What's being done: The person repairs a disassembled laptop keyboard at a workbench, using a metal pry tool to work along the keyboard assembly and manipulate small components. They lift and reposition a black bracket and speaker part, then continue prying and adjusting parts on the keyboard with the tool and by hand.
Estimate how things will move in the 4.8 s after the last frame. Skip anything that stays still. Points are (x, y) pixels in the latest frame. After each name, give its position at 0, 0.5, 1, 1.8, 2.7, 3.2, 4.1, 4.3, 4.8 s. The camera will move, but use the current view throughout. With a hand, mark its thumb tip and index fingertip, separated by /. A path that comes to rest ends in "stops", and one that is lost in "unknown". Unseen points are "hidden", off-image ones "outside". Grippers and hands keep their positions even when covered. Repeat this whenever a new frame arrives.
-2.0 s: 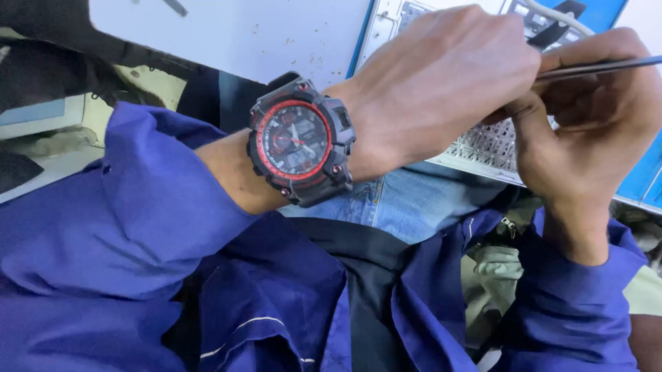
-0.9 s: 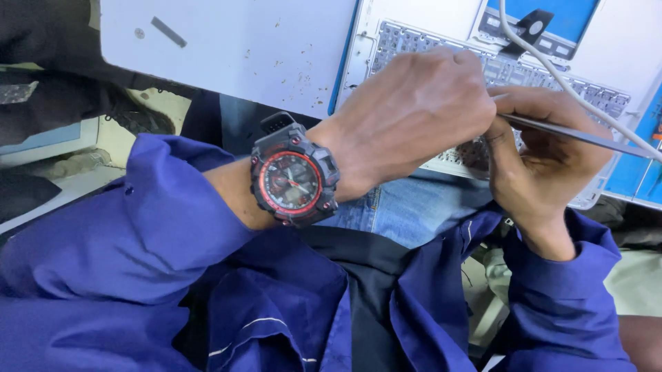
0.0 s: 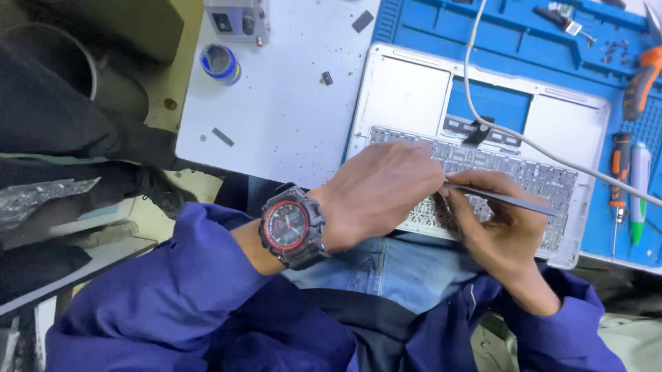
metal tweezers (pry tool): (499, 197) (504, 191) (498, 183) (438, 245) (451, 244) (463, 240) (516, 205) (520, 172) (501, 177)
left hand: (408, 178)/(412, 195) (410, 170)/(416, 185) (412, 165)/(415, 180) (420, 159)/(415, 177) (439, 172)/(424, 190) (420, 168)/(419, 186) (404, 172)/(422, 179) (405, 166)/(419, 180) (412, 157)/(417, 180)
right hand: (447, 187)/(455, 178) (446, 179)/(457, 172) (441, 176)/(453, 170) (417, 201)/(423, 202) (425, 199)/(435, 213) (430, 198)/(440, 210) (458, 174)/(464, 177) (456, 168)/(488, 158) (463, 160)/(464, 171)

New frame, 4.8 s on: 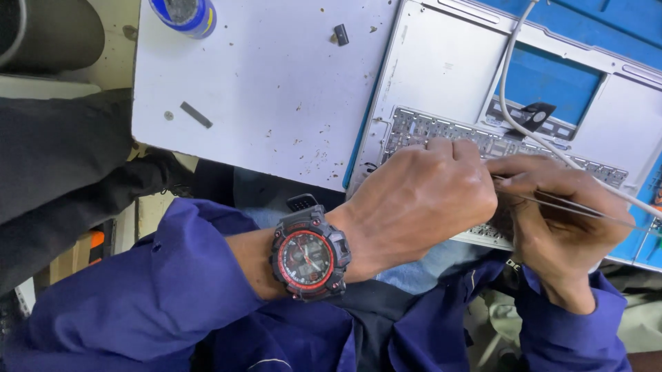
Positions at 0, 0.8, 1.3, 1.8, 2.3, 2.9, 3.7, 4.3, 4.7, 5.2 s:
metal tweezers (pry tool): (559, 204) (565, 173) (564, 178) (550, 211) (517, 258) (578, 213) (571, 210) (489, 288) (489, 263) (556, 234)
left hand: (442, 159)/(447, 190) (445, 166)/(457, 186) (442, 164)/(452, 195) (455, 163)/(441, 199) (441, 165)/(447, 186) (433, 172)/(458, 190) (479, 166)/(515, 158) (482, 167)/(504, 162) (476, 163)/(522, 151) (480, 159)/(515, 151)
right hand: (510, 173)/(509, 188) (500, 172)/(546, 163) (499, 172)/(535, 166) (485, 189)/(508, 184) (476, 213)/(481, 205) (495, 183)/(548, 190) (489, 185)/(548, 188) (466, 215)/(470, 221) (466, 219)/(471, 215) (500, 182)/(513, 185)

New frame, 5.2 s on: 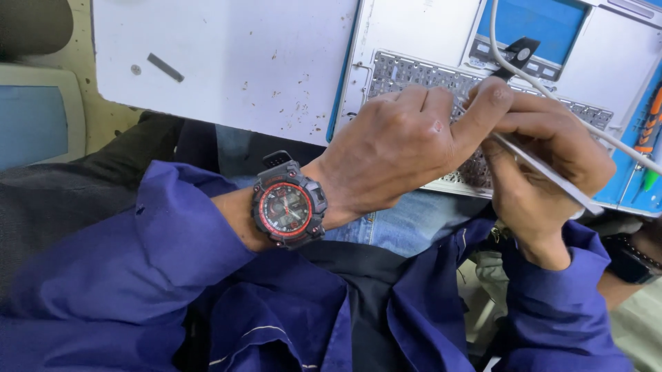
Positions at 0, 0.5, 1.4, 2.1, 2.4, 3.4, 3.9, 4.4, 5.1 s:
metal tweezers (pry tool): (538, 166) (564, 119) (461, 209) (490, 200) (551, 166) (519, 168) (459, 225) (489, 202) (559, 150)
left hand: (461, 95)/(494, 81) (462, 98)/(492, 83) (466, 97)/(484, 95) (474, 107)/(484, 96) (470, 98)/(480, 90) (460, 101)/(499, 81) (460, 93)/(471, 100) (422, 104)/(446, 123) (407, 108)/(440, 122)
right hand: (481, 120)/(494, 121) (481, 110)/(533, 108) (451, 150)/(453, 155) (459, 160)/(473, 155) (497, 141)/(527, 135) (453, 128)/(474, 126) (438, 171)/(453, 172) (465, 164)/(458, 153) (496, 131)/(496, 126)

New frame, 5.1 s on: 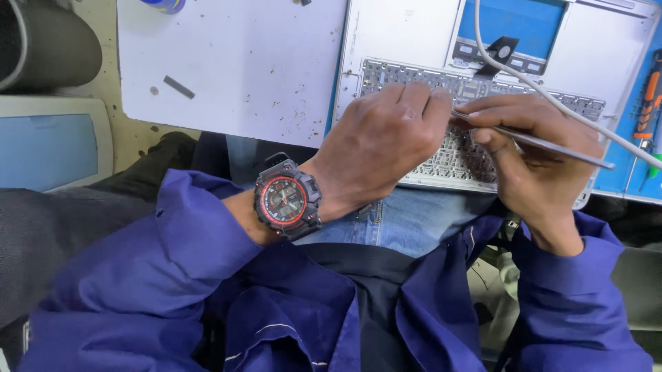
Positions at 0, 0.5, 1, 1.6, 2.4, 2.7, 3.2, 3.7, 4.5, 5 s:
metal tweezers (pry tool): (533, 139) (537, 123) (483, 188) (473, 217) (529, 130) (533, 118) (505, 125) (491, 215) hidden hidden
left hand: (392, 110)/(423, 121) (387, 110)/(423, 119) (399, 111)/(430, 113) (383, 120)/(422, 121) (391, 115)/(412, 122) (393, 114)/(412, 128) (397, 111)/(410, 121) (430, 127)/(427, 110) (417, 100)/(423, 97) (446, 115)/(447, 111)
right hand: (473, 126)/(474, 121) (473, 108)/(470, 106) (442, 141)/(439, 133) (436, 152)/(431, 131) (475, 113)/(465, 105) (477, 111)/(467, 101) (454, 108)/(450, 103) (455, 146)/(451, 135) (437, 150)/(447, 146) (436, 150)/(446, 149)

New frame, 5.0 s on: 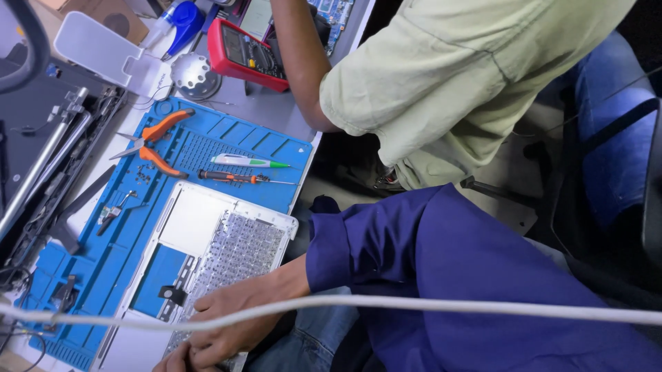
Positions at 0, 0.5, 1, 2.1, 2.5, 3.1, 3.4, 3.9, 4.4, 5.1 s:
metal tweezers (pry tool): hidden (201, 309) (196, 305) (194, 308) (222, 329) (192, 301) (202, 328) (228, 352) (210, 326) (177, 323)
black speaker bracket part: hidden hidden outside (180, 340) (180, 340) hidden hidden hidden (173, 348) outside
left hand: (198, 333)/(200, 326) (183, 347)/(185, 337) (176, 357)/(176, 347) (184, 360)/(182, 349) (183, 360)/(184, 350) (178, 367)/(181, 354) (173, 370)/(178, 359) (173, 368)/(175, 358) (177, 367)/(180, 357) outside
right hand: (213, 352)/(209, 351) (182, 336)/(176, 337) (173, 338)/(173, 340) (168, 346)/(173, 350) (186, 363)/(177, 366) (170, 345)/(175, 343) (164, 368)/(175, 361) (182, 370)/(180, 364) (170, 344)/(159, 349) (194, 314)/(176, 316)

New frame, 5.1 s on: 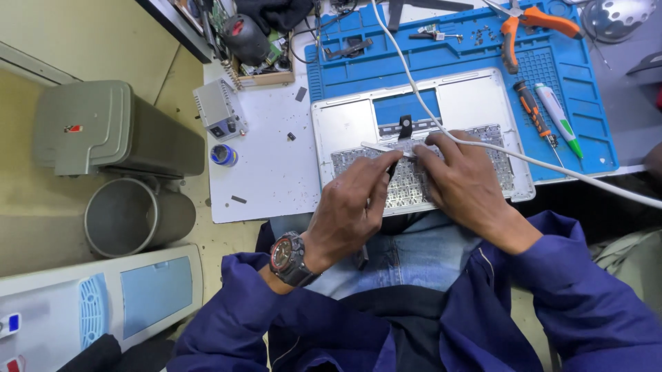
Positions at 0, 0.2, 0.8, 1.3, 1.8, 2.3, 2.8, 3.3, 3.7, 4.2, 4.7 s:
black speaker bracket part: (389, 176) (392, 224) (405, 230) (402, 211) (399, 202) (401, 201) (405, 196) (399, 215) (388, 195) (394, 195) (411, 202)
left hand: (386, 176)/(404, 149) (390, 191)/(400, 162) (388, 185)/(392, 172) (393, 190)/(385, 171) (385, 190)/(381, 174) (379, 197)/(374, 189) (389, 198)/(381, 180) (391, 195)/(381, 172) (375, 180)/(358, 158) (379, 185)/(373, 177) (384, 188)/(388, 194)
right hand: (426, 163)/(415, 149) (396, 230)/(383, 191) (415, 232)/(397, 204) (408, 220)/(398, 206) (411, 214)/(405, 201) (414, 210)/(409, 195) (422, 206)/(416, 190) (407, 217)/(402, 206) (412, 218)/(399, 190) (424, 205)/(405, 194) (444, 175)/(416, 203)

